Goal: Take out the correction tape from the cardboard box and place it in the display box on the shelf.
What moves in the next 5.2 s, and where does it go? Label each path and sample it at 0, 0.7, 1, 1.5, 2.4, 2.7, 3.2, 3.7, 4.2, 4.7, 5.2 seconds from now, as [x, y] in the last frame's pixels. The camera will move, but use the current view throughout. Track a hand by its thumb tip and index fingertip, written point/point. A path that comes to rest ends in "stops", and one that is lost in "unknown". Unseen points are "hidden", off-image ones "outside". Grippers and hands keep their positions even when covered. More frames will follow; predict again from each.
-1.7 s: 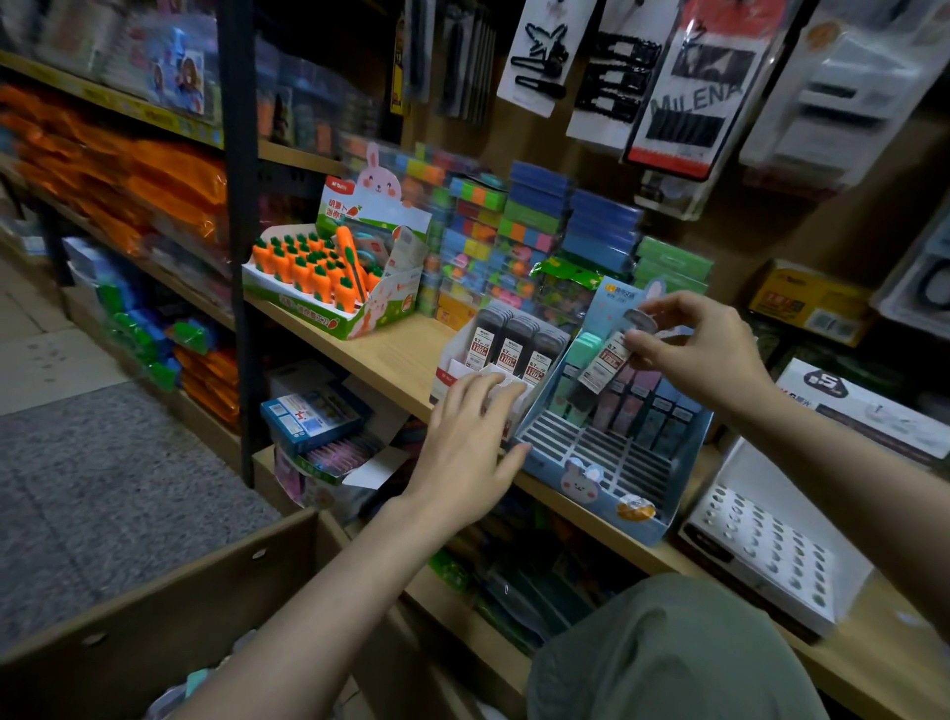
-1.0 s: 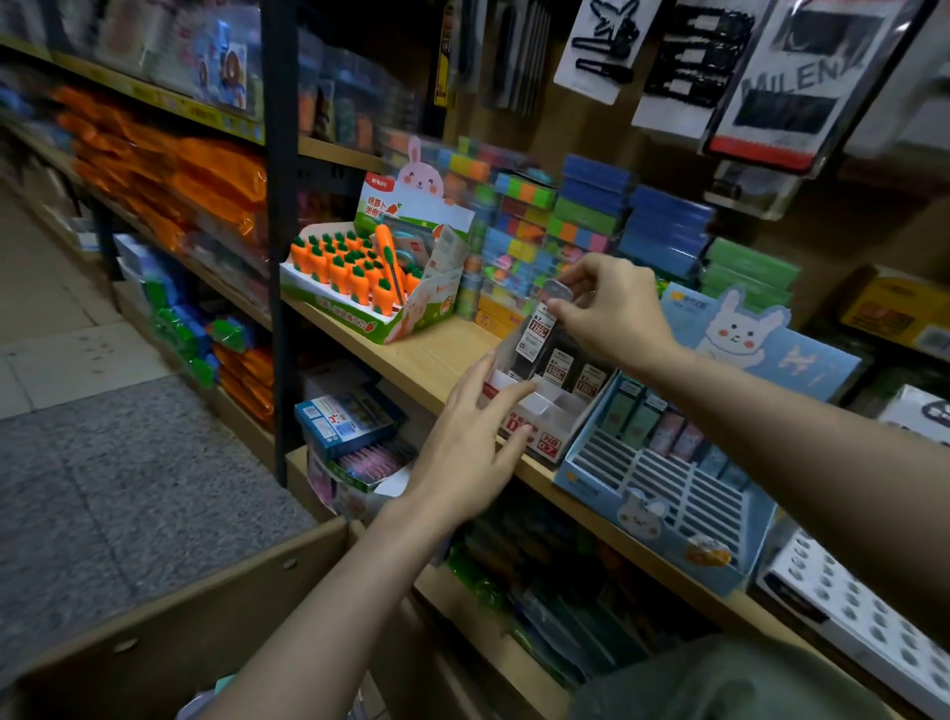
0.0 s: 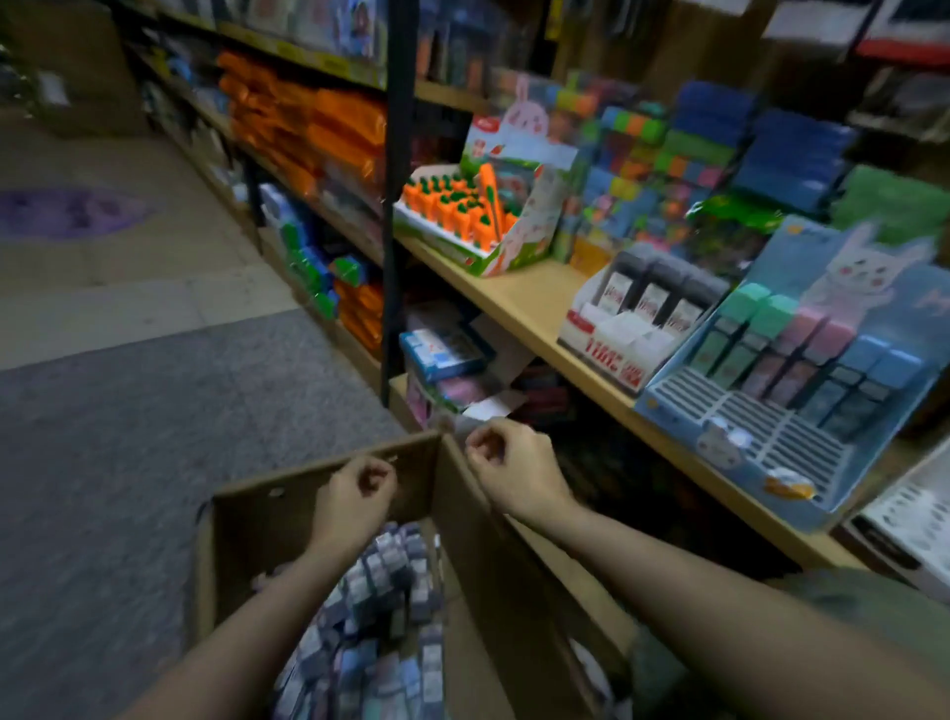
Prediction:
grey case with white label: hidden [387, 550] [393, 551] [408, 581] [363, 582] [366, 584] [441, 460] [576, 385] [636, 393] [657, 390] [656, 396]
grey case with white label: hidden [353, 574] [354, 574] [363, 572] [345, 577] [347, 575] [424, 442] [554, 358] [615, 366] [638, 362] [636, 367]
slim pink case: hidden hidden hidden hidden [404, 585] [408, 582] [465, 459] [646, 350] [836, 354] [815, 357] [802, 368]
left hand: [392, 477]/[395, 478] [369, 587]/[345, 570] [366, 594]/[347, 562] [378, 576]/[366, 575] [363, 573]/[353, 576] [366, 572]/[354, 576] [446, 449]/[441, 438] [575, 364]/[577, 357] [636, 370]/[642, 361] [658, 368]/[662, 357] [656, 374]/[662, 362]
right hand: [472, 450]/[468, 450] [394, 567]/[406, 548] [396, 575]/[402, 563] [413, 607]/[409, 608] [393, 592]/[406, 533] [404, 578]/[412, 535] [455, 451]/[468, 414] [643, 326]/[674, 281] [840, 335]/[882, 298] [818, 345]/[844, 312] [805, 361]/[825, 333]

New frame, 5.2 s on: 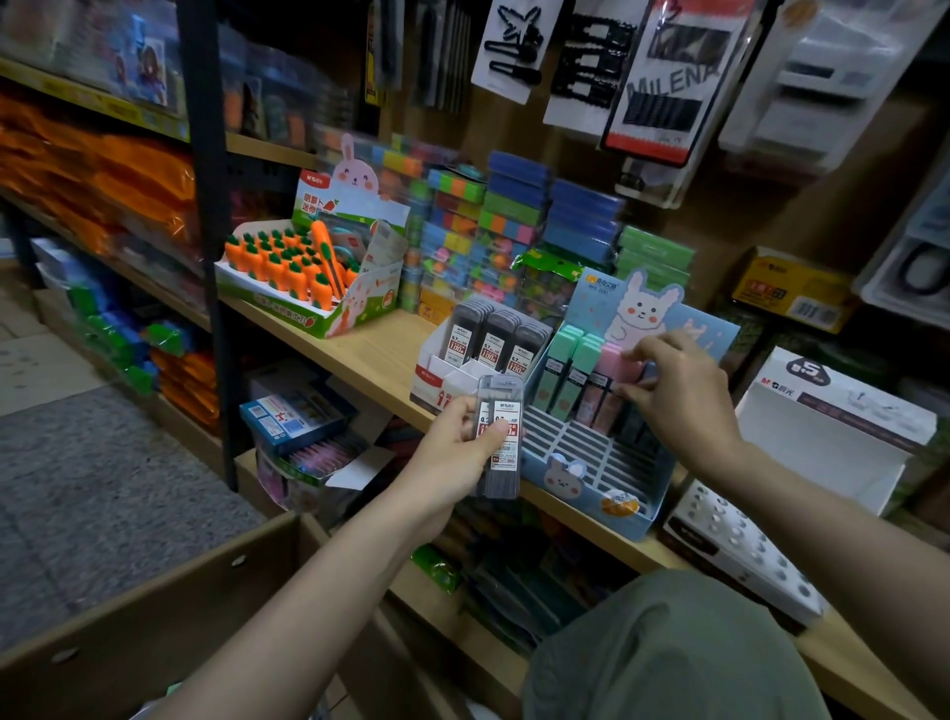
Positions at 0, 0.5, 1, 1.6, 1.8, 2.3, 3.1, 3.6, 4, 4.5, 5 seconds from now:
grey case with white label: [505, 441] [518, 435] [553, 350] [458, 330] [453, 341] hidden hidden hidden hidden hidden hidden
grey case with white label: [484, 416] [497, 411] [439, 406] [404, 385] [407, 383] [437, 376] [455, 333] [451, 343] stops
left hand: [502, 420]/[507, 407] [519, 416]/[518, 401] [446, 390]/[455, 373] [408, 374]/[411, 357] [409, 376]/[402, 357] [434, 371]/[429, 351] [456, 382]/[417, 343] [443, 397]/[420, 352] [302, 526]/[300, 517] outside outside
right hand: [617, 388]/[627, 363] [576, 372]/[575, 351] [573, 314]/[579, 298] [463, 293]/[474, 275] [457, 314]/[464, 298] [449, 332]/[455, 314] [457, 301]/[469, 287] [461, 312]/[464, 286] [334, 500]/[334, 499] [286, 716]/[297, 700] outside

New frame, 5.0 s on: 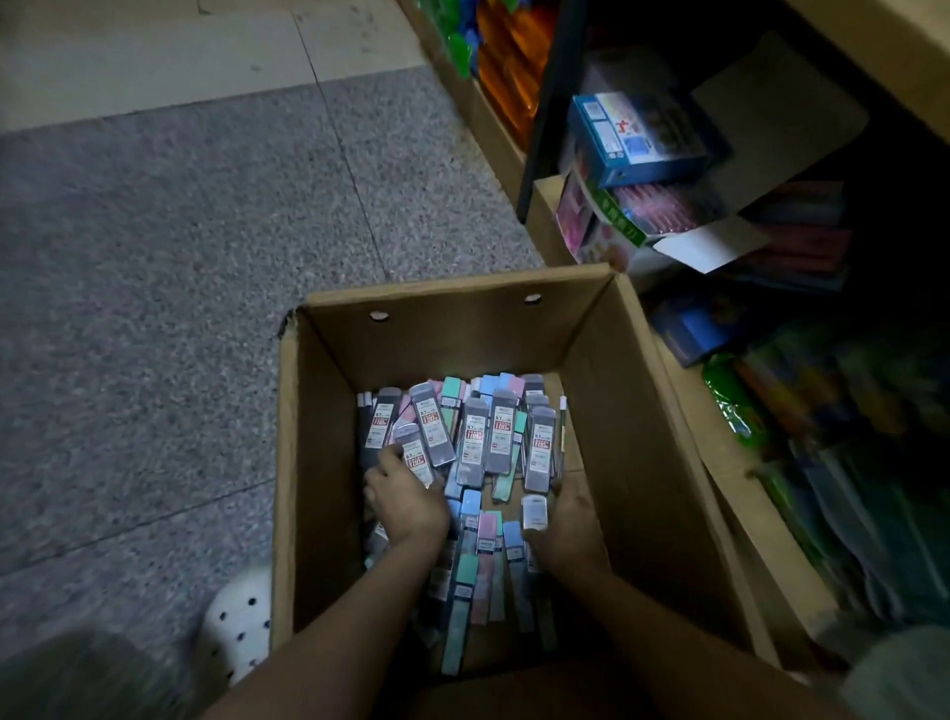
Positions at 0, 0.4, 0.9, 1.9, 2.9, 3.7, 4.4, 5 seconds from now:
grey case with white label: [534, 518] [524, 519] [473, 483] [506, 421] hidden outside hidden hidden
grey case with white label: [414, 456] [422, 463] [453, 465] [487, 402] outside outside outside outside
slim blue case: [518, 574] [518, 574] [518, 574] [552, 458] hidden hidden hidden hidden
left hand: [436, 479]/[398, 452] [436, 487]/[428, 477] [477, 481]/[470, 475] [501, 424]/[495, 415] outside outside unknown
right hand: [525, 525]/[549, 488] [533, 488]/[539, 468] [510, 516]/[523, 479] [554, 447]/[569, 399] unknown

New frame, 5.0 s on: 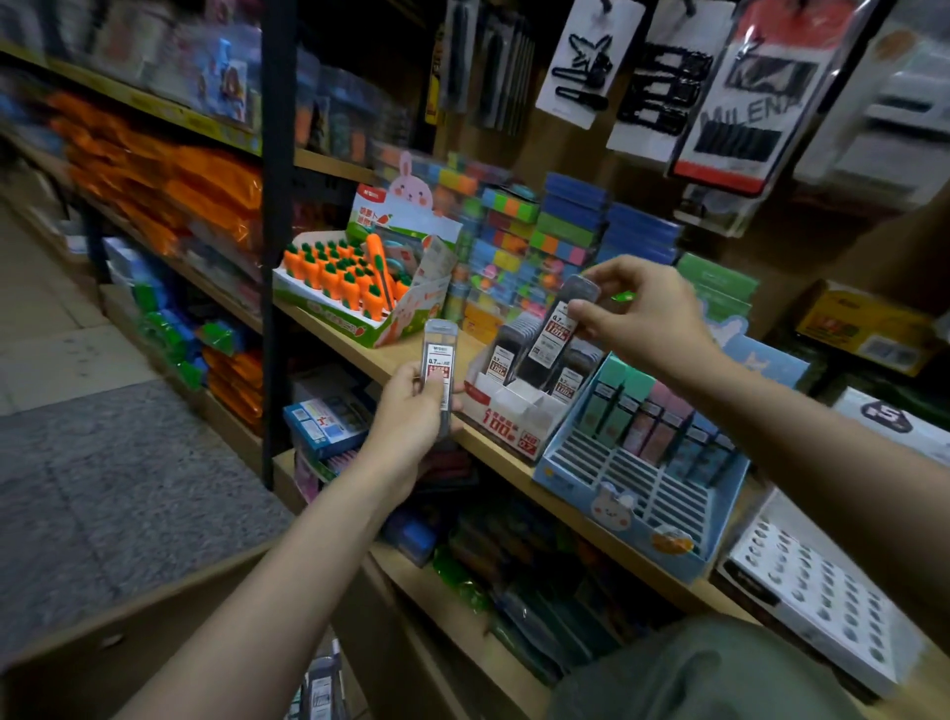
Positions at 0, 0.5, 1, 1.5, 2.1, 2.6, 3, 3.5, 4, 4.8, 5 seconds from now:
grey case with white label: [551, 336] [498, 358] stops
grey case with white label: [438, 374] [441, 379] [497, 375] [543, 353] [534, 375] stops
grey case with white label: hidden hidden hidden hidden hidden hidden [276, 704] [276, 704] outside stops
left hand: [435, 364]/[450, 366] [440, 374]/[448, 366] [495, 374]/[502, 354] [525, 404]/[469, 357] [518, 417]/[478, 358] [316, 642]/[303, 629] outside outside/[195, 709] outside outside outside
right hand: [569, 300]/[578, 284] [500, 332]/[513, 311] [511, 344]/[515, 328] [560, 317]/[570, 311] [546, 352]/[549, 321] [357, 590]/[351, 581] outside [276, 717]/[301, 688] outside outside outside

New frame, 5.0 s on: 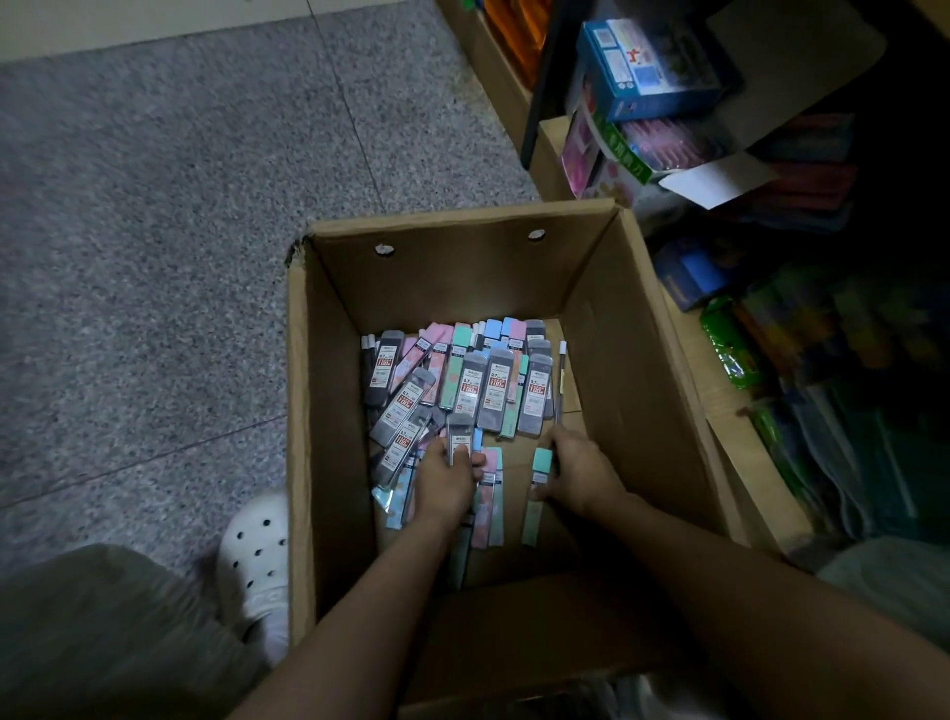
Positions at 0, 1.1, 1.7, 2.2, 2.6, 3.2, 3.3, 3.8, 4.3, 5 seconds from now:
grey case with white label: [460, 441] [434, 446] [445, 447] [571, 233] [949, 86] outside outside outside outside outside
slim mint green case: [536, 496] [498, 508] [515, 495] [657, 280] outside hidden hidden hidden hidden hidden
slim mint green case: hidden [460, 454] [472, 453] [598, 267] outside outside outside outside outside outside
left hand: [459, 445]/[472, 448] [458, 450]/[448, 444] [470, 451]/[458, 442] [596, 266]/[598, 247] outside outside outside outside outside outside
right hand: [530, 491]/[535, 450] [483, 517]/[488, 439] [517, 474]/[517, 447] [657, 237]/[695, 191] outside unknown

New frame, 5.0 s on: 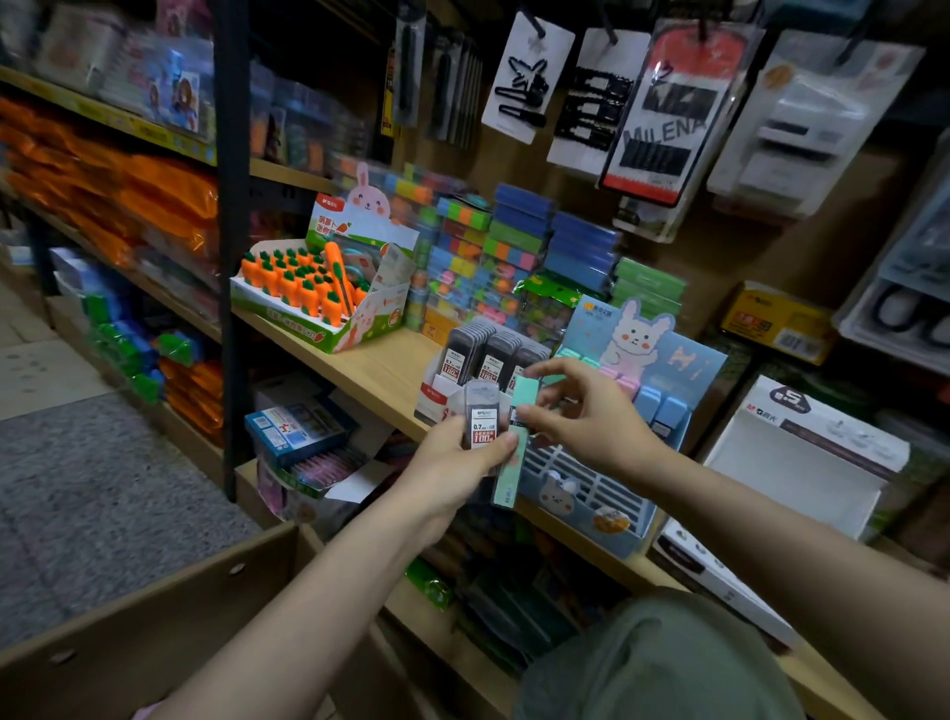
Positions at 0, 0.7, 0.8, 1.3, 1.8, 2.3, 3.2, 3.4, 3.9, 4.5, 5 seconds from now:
grey case with white label: [482, 423] [480, 436] [479, 435] [482, 438] [504, 436] [521, 336] [485, 374] hidden hidden hidden hidden
slim mint green case: [514, 442] [583, 398] [576, 399] [562, 407] [563, 403] [565, 398] [565, 398] [565, 398] hidden hidden hidden
left hand: [513, 433]/[518, 415] [486, 434]/[489, 407] [482, 432]/[487, 405] [487, 437]/[492, 411] [506, 438]/[512, 411] [451, 400]/[414, 368] [456, 419]/[428, 372] [414, 450]/[399, 425] outside outside outside
right hand: [516, 407]/[523, 373] [587, 380]/[605, 360] [580, 381]/[598, 361] [562, 396]/[577, 374] [533, 391]/[540, 366] [535, 298]/[545, 289] [492, 337]/[500, 316] [443, 377]/[443, 370] [278, 691]/[273, 689] outside outside

